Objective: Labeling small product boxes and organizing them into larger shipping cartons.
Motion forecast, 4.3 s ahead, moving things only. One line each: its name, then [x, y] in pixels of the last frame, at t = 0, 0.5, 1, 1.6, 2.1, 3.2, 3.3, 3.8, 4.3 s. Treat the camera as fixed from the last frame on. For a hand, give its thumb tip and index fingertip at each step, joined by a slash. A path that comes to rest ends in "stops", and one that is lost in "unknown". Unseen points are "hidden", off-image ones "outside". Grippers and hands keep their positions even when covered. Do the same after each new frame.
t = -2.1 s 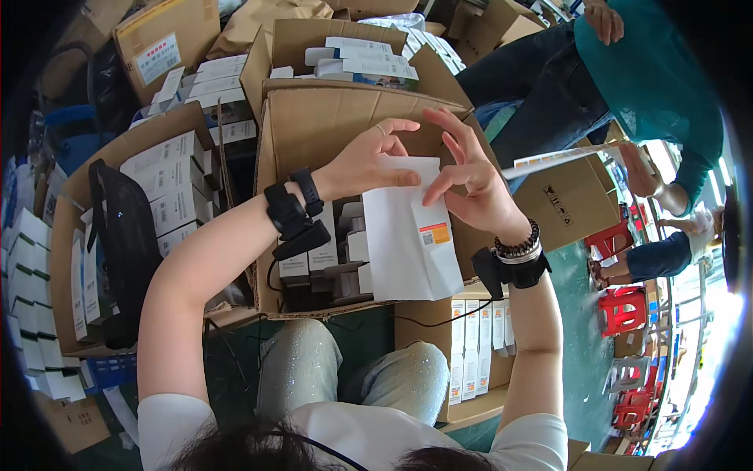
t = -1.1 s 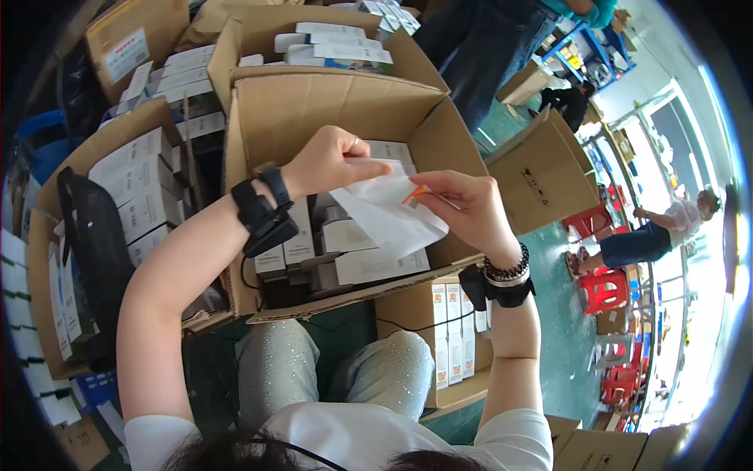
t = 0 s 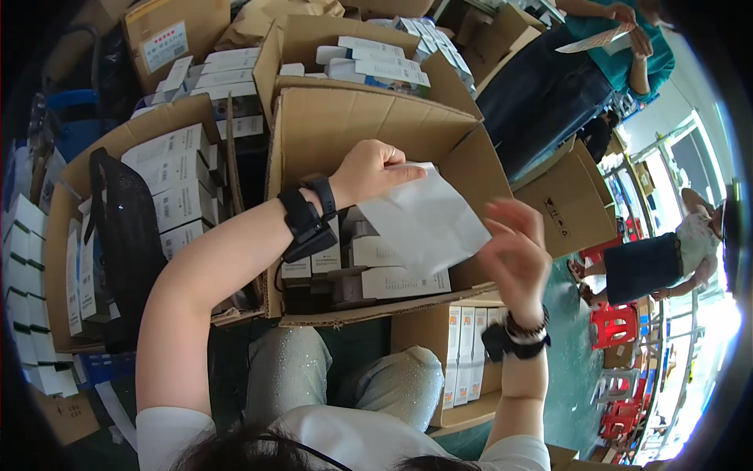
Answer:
white sticker backing sheet: [424, 220] [413, 53] [111, 59] [184, 207] stops
orange QR code sticker: [474, 227] [494, 230] [491, 228] [487, 229] [484, 229] [497, 228] [505, 214] [509, 195] [513, 173]
white and blue product box: [379, 251] [379, 251] [379, 251] [379, 251] [379, 251] [426, 218] [427, 206] [524, 191] [478, 158]
left hand: [421, 176]/[387, 183] outside unknown
right hand: [482, 246]/[485, 239] [470, 269]/[493, 235] [466, 268]/[491, 234] [470, 268]/[492, 237] [462, 267]/[486, 237] [455, 270]/[496, 238] [456, 262]/[506, 223] [451, 251]/[495, 168] [459, 225]/[509, 177]

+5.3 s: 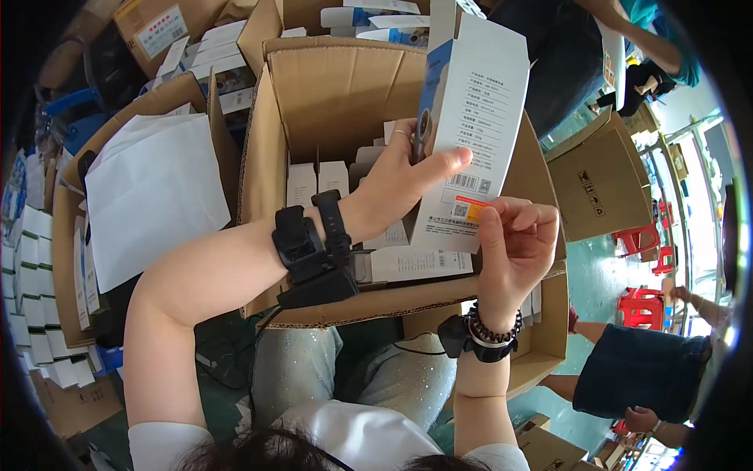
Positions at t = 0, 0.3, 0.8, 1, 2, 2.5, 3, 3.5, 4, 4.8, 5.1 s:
white and blue product box: [470, 129] [471, 134] [472, 139] [472, 140] [473, 142] [471, 147] [469, 144] [468, 143] [476, 150] [538, 163] [624, 331]
right hand: [486, 212]/[518, 216] [480, 210]/[515, 224] [481, 208]/[513, 223] [478, 210]/[511, 224] [479, 211]/[509, 224] [478, 208]/[507, 224] [474, 203]/[498, 218] [486, 204]/[513, 194] [504, 191]/[499, 154] [468, 218]/[553, 179] [588, 344]/[621, 319]

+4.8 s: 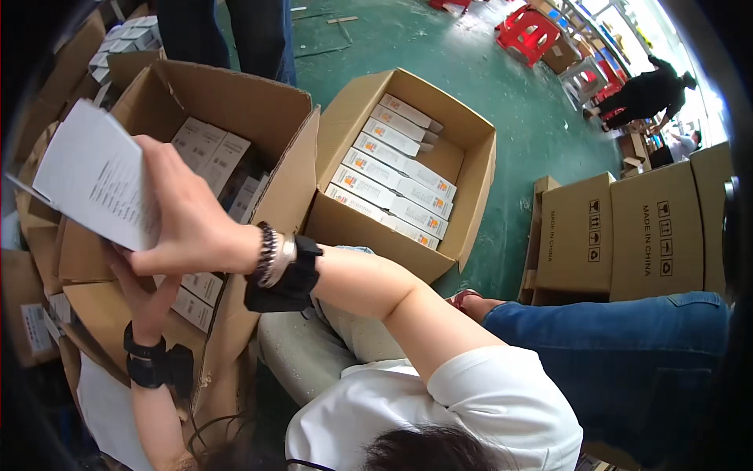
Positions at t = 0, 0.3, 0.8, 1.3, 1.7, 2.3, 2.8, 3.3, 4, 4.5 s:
white and blue product box: [100, 177] [435, 78] [432, 154] [429, 164] [434, 165] stops
large open cardboard carton: [188, 212] [188, 212] [179, 228] [194, 220] [198, 225] [189, 219] [188, 214] [186, 212] [187, 214] [182, 217]
left hand: [167, 261]/[115, 223] [175, 299]/[157, 218] [229, 345]/[215, 280] [209, 353]/[217, 323] [212, 353]/[216, 331] [223, 333]/[216, 287] [245, 312]/[244, 249] [248, 309]/[242, 252] [246, 319]/[244, 262] [250, 315]/[245, 263]
right hand: [135, 256]/[147, 130] [430, 124]/[445, 59] [443, 169]/[447, 143] [446, 173]/[447, 150] [443, 178]/[442, 152] [431, 165]/[440, 150] [360, 175]/[352, 170] [243, 208]/[226, 203] [247, 223]/[228, 217] [250, 226]/[231, 219]

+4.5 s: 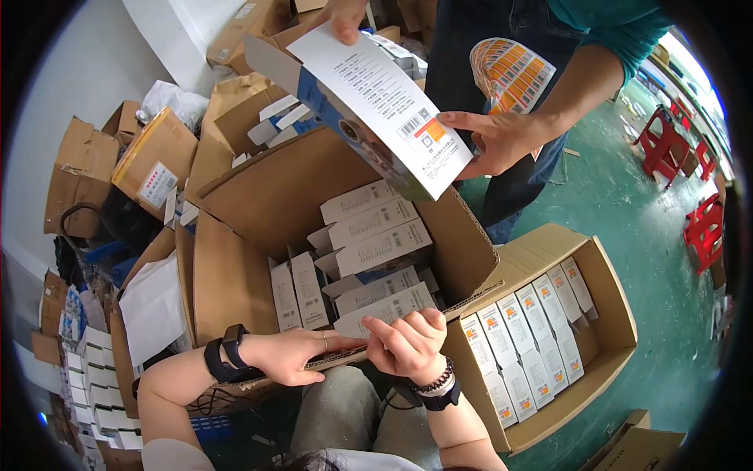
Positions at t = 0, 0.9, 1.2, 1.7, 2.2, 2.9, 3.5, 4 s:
large open cardboard carton: [341, 253] [333, 254] [332, 252] [327, 249] [323, 246] [318, 253] [316, 255] [318, 262]
right hand: [382, 331]/[371, 318] [387, 327]/[374, 319] [384, 326]/[375, 319] [395, 325]/[378, 319] [397, 323]/[379, 321] [403, 324]/[388, 320] [402, 319]/[390, 316] [407, 326]/[393, 324]

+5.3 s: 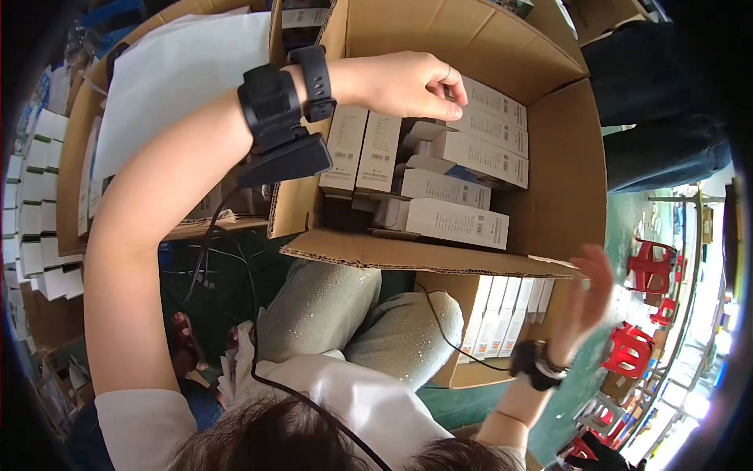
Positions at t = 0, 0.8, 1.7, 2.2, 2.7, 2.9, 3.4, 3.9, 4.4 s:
white and blue product box: [482, 159] [469, 189] [495, 140] [537, 124] [525, 117] [510, 90] [530, 91] [637, 246] [572, 405]
left hand: [454, 119]/[451, 109] [504, 67]/[495, 72] [477, 57]/[452, 28] [512, 110]/[509, 43] [521, 126]/[519, 58] [527, 111]/[526, 56] [511, 64]/[497, 51] [488, 97]/[479, 70] [488, 97]/[490, 75]
right hand: [584, 271]/[596, 248] [463, 195]/[447, 178] [544, 150]/[538, 134] [568, 127]/[564, 110] [554, 176]/[583, 130] [561, 179]/[607, 93] [599, 179]/[584, 143] [643, 309]/[638, 276] [590, 356]/[584, 341]

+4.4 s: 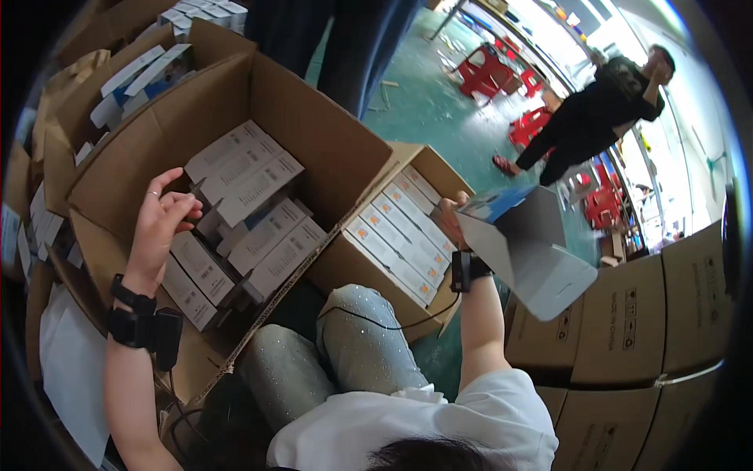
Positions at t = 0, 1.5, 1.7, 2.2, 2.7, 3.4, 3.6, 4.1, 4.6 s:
white sticker backing sheet: [73, 377] [73, 377] [73, 377] [73, 377] [83, 441] [110, 433] [148, 441] outside outside
white and blue product box: [518, 235] [396, 178] [318, 174] [239, 200] [198, 208] [199, 277] [207, 281] [228, 216] [320, 220]
left hand: [187, 196]/[182, 172] [179, 197]/[175, 171] [159, 191]/[142, 148] unknown
right hand: [478, 202]/[459, 202] [458, 271]/[419, 254] [430, 238]/[377, 234] [372, 258]/[321, 242] [292, 285]/[270, 210] [265, 298]/[244, 242] [267, 296]/[245, 251] [292, 242]/[282, 216] [410, 240]/[399, 251]

